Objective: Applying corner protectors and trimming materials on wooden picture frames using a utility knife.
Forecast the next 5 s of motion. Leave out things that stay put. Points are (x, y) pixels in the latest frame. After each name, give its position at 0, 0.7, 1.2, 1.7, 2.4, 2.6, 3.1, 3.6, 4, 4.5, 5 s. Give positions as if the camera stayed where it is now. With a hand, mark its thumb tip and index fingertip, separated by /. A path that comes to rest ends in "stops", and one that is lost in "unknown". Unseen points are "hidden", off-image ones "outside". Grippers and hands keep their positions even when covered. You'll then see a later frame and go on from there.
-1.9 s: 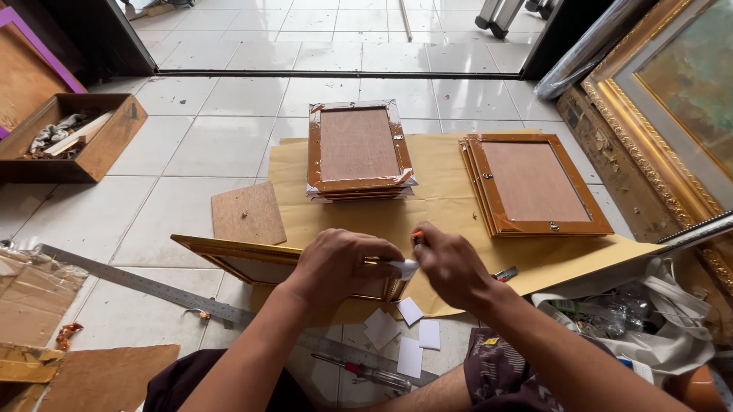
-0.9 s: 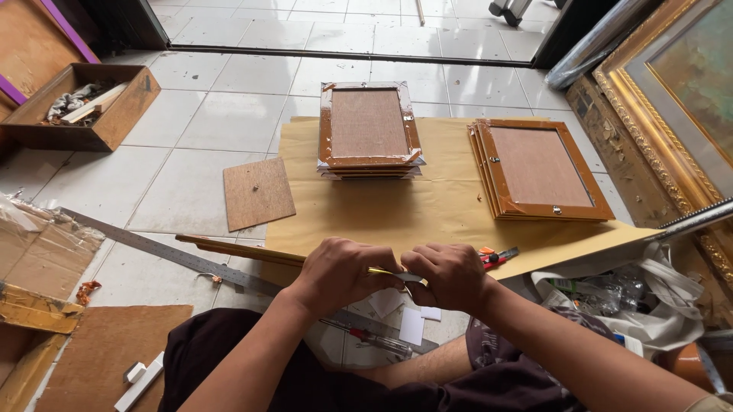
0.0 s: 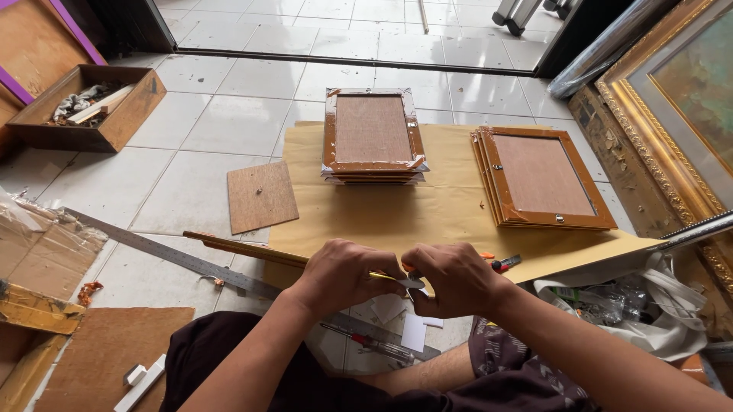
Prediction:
gold wooden picture frame: (293, 263) (293, 257) (290, 252) (289, 254) (291, 250) (289, 250) (291, 251) (319, 230) (359, 226) (360, 203) (362, 225)
orange and metal stapler: (417, 272) (417, 272) (430, 250) (426, 244) (416, 254) (422, 246) (430, 234) (430, 218) (513, 219) (477, 237) (429, 243)
white paper corner protector: (413, 283) (411, 277) (407, 273) (409, 275) (408, 272) (408, 270) (409, 267) (410, 222) (486, 227) hidden hidden
left hand: (400, 287)/(393, 281) (398, 282)/(395, 275) (395, 278)/(392, 273) (396, 279)/(393, 273) (396, 276)/(395, 269) (395, 273)/(396, 267) (397, 273)/(395, 263) (374, 226)/(363, 199) (299, 226)/(283, 203) (352, 175)/(348, 164) (371, 196)/(379, 182)
right hand: (412, 293)/(410, 265) (402, 283)/(399, 265) (416, 269)/(415, 269) (416, 271)/(423, 265) (412, 267)/(410, 266) (425, 261)/(421, 259) (418, 249)/(408, 239) (415, 233)/(420, 223) (487, 233)/(481, 222) (455, 245)/(459, 228) (407, 256)/(410, 243)

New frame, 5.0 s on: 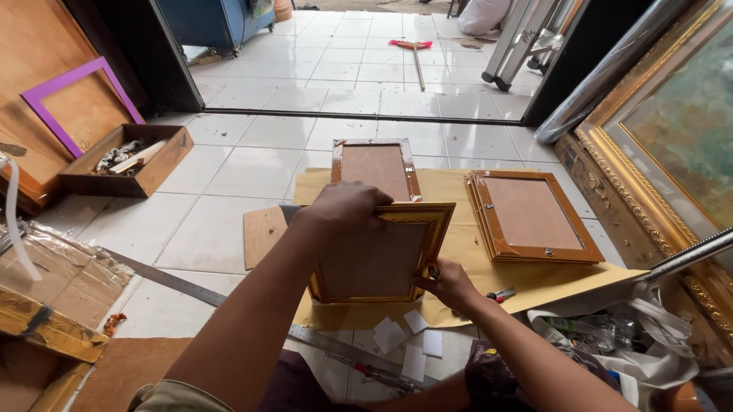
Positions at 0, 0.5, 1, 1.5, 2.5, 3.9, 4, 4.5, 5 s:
gold wooden picture frame: (372, 252) (377, 251) (376, 245) (381, 248) (384, 237) (372, 337) (372, 337) (366, 292) (369, 244)
orange and metal stapler: (434, 271) (423, 317) (482, 288) (479, 261) (478, 234) (487, 355) (486, 356) (494, 275) (478, 218)
white paper corner protector: (416, 320) (423, 325) (443, 261) (465, 217) (464, 200) (476, 370) (475, 370) (471, 289) (456, 230)
left hand: (380, 223)/(388, 213) (398, 222)/(388, 225) (413, 218)/(428, 208) (459, 229)/(441, 215) (461, 206)/(435, 204) (462, 376)/(462, 352) (461, 373)/(463, 350) (462, 299)/(444, 286) (455, 244)/(431, 207)
right hand: (414, 282)/(417, 271) (428, 335)/(417, 313) (459, 263)/(451, 256) (471, 231)/(470, 220) (460, 216)/(467, 202) (480, 382)/(470, 330) (481, 376)/(470, 333) (468, 296)/(465, 267) (453, 223)/(458, 233)

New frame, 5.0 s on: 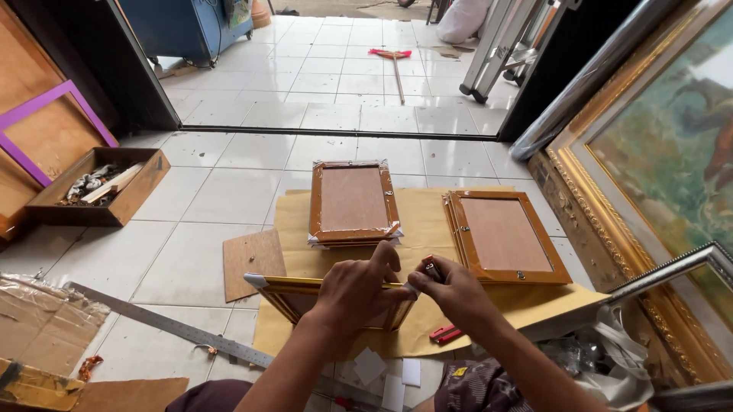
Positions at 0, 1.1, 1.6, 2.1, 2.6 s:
gold wooden picture frame: (330, 303) (324, 324) (327, 330) (324, 329) (338, 335)
orange and metal stapler: (433, 271) (436, 330) (436, 346) (425, 336) (446, 339)
white paper corner protector: (410, 290) (416, 339) (419, 357) (419, 342) (419, 353)
left hand: (412, 298)/(388, 263) (408, 341)/(399, 332) (407, 359)/(399, 350) (413, 345)/(397, 333) (328, 359)/(333, 348)
right hand: (410, 278)/(415, 285) (421, 354)/(411, 321) (415, 367)/(408, 338) (422, 356)/(411, 330) (426, 338)/(417, 337)

